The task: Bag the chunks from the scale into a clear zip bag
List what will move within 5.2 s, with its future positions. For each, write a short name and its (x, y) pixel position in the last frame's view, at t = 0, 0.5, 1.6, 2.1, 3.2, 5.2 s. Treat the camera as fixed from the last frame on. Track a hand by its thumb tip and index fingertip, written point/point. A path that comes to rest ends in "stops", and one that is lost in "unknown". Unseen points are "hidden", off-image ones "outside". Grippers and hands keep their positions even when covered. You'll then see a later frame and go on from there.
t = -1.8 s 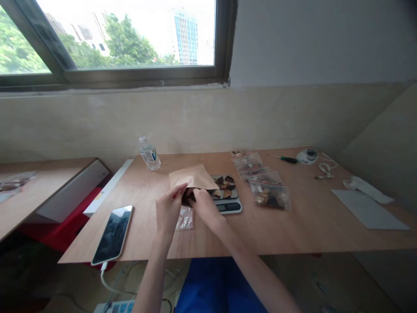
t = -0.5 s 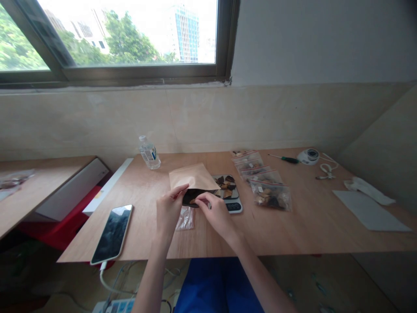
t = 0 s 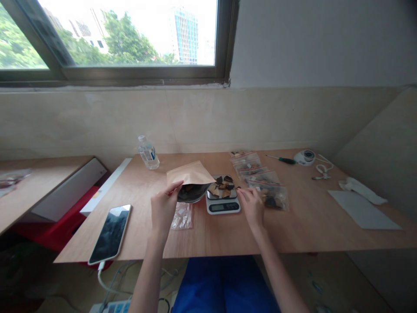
brown paper pouch with red label: (190, 178) (190, 178) (189, 182) (186, 176) (183, 170) (192, 178)
left hand: (179, 187)/(182, 182) (181, 187)/(184, 182) (181, 192)/(184, 187) (172, 180)/(175, 175) (162, 159)/(158, 157) (184, 189)/(187, 188)
right hand: (240, 192)/(237, 190) (242, 193)/(234, 191) (184, 203)/(181, 202) (209, 195)/(211, 194) (253, 185)/(243, 193) unknown

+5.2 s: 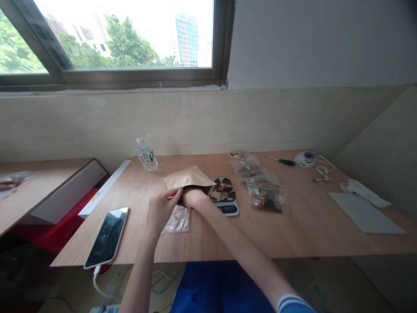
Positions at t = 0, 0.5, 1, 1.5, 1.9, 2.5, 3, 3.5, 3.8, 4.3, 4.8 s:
brown paper pouch with red label: (189, 181) (187, 184) (186, 181) (182, 174) (181, 171) (182, 174) (179, 164) stops
clear zip bag: (178, 221) (178, 221) (178, 221) (178, 221) (178, 221) (178, 221) (178, 221) (178, 221) (178, 221) (176, 208) (197, 196)
left hand: (181, 191)/(184, 191) (182, 199)/(185, 195) (177, 191)/(177, 189) (167, 163)/(166, 164) (164, 163)/(154, 156) (169, 171)/(160, 160) (165, 157)/(163, 156) (176, 172)/(156, 161) (180, 191)/(170, 181) (188, 217)/(187, 217) (202, 225)/(202, 224)

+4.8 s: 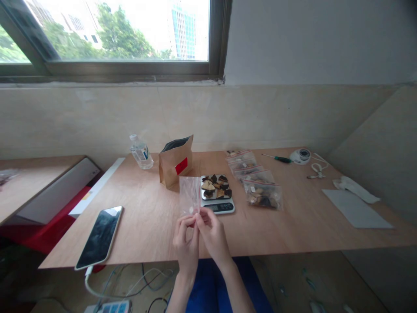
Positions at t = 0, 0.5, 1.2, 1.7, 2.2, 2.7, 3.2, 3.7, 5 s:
clear zip bag: (190, 196) (189, 200) (188, 202) (193, 208) (188, 204) (188, 197) stops
bunch of dark dried chunks: hidden hidden (220, 195) (220, 195) (217, 193) (225, 186) (228, 186) (193, 190) (191, 200)
left hand: (196, 223)/(197, 222) (206, 220)/(207, 221) (197, 226)/(193, 214) (195, 223)/(195, 220) (179, 204)/(179, 207) (183, 199)/(185, 201) (187, 198)/(188, 200) (187, 200)/(190, 200) (184, 199)/(185, 192)
right hand: (198, 215)/(195, 211) (208, 213)/(203, 211) (198, 218)/(194, 219) (199, 216)/(196, 217) (219, 195)/(218, 193) (224, 188)/(226, 186) (228, 185)/(227, 187) (193, 186)/(191, 186) (223, 181)/(223, 181)

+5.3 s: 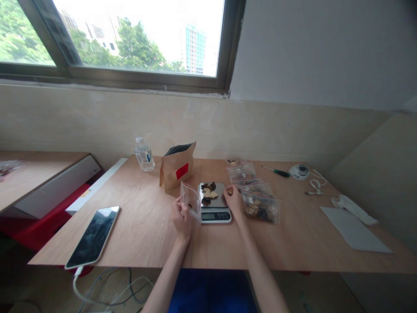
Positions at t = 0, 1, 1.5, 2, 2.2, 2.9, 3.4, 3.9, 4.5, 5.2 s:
bunch of brown dried chunks: (229, 191) (190, 201) (189, 204) (190, 203) (190, 203) hidden hidden hidden hidden hidden
bunch of brown and tan dried chunks: (207, 201) (209, 200) (210, 200) (221, 198) (225, 199) (189, 198) (190, 205) (190, 205) (191, 206) hidden
bunch of large tan dried chunks: (210, 192) (210, 192) (210, 192) (210, 192) (210, 192) (210, 192) (208, 190) (211, 189) (217, 181) (190, 188)
right hand: (226, 189)/(226, 190) (199, 187)/(192, 183) (206, 197)/(215, 191) (218, 197)/(219, 194) (220, 196)/(223, 196) (182, 199)/(183, 193) (203, 193)/(206, 183) (213, 191)/(211, 191) (215, 182)/(214, 181) (192, 185)/(192, 186)

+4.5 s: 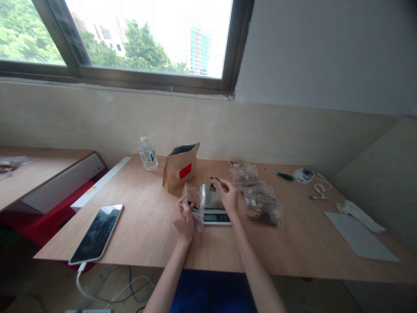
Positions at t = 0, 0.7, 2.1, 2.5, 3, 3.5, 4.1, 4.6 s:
clear zip bag: (194, 205) (195, 206) (194, 206) (193, 206) (191, 206) (210, 217) (220, 222) (220, 222)
bunch of large tan dried chunks: (220, 183) (193, 188) (194, 205) (193, 205) (192, 206) hidden hidden hidden
small dark dried chunk: (212, 187) (212, 187) (211, 186) (192, 185) hidden hidden hidden hidden
left hand: (184, 205)/(186, 199) (185, 205)/(187, 200) (183, 206)/(186, 201) (183, 205)/(185, 199) (179, 207)/(183, 200) (193, 208)/(188, 200) (203, 210)/(204, 210) (202, 211)/(203, 211)
right hand: (218, 183)/(217, 182) (195, 186)/(195, 186) (214, 190)/(210, 190) (196, 187)/(195, 183) (194, 223)/(203, 203) (230, 215)/(219, 213) (240, 212)/(237, 210) (242, 213)/(238, 212)

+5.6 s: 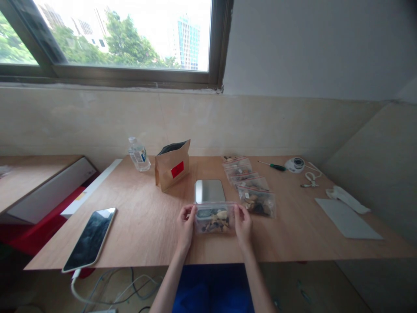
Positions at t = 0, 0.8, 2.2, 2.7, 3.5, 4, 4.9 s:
left hand: (195, 208)/(196, 208) (197, 209)/(198, 208) (201, 211)/(202, 208) (200, 212)/(201, 212) (200, 213)/(201, 213) (201, 214)/(203, 213) (203, 215)/(203, 213)
right hand: (236, 207)/(233, 207) (234, 208)/(233, 207) (230, 210)/(229, 209) (230, 212)/(229, 211) (230, 214)/(228, 214) (226, 214)/(224, 213) (222, 213)/(219, 213)

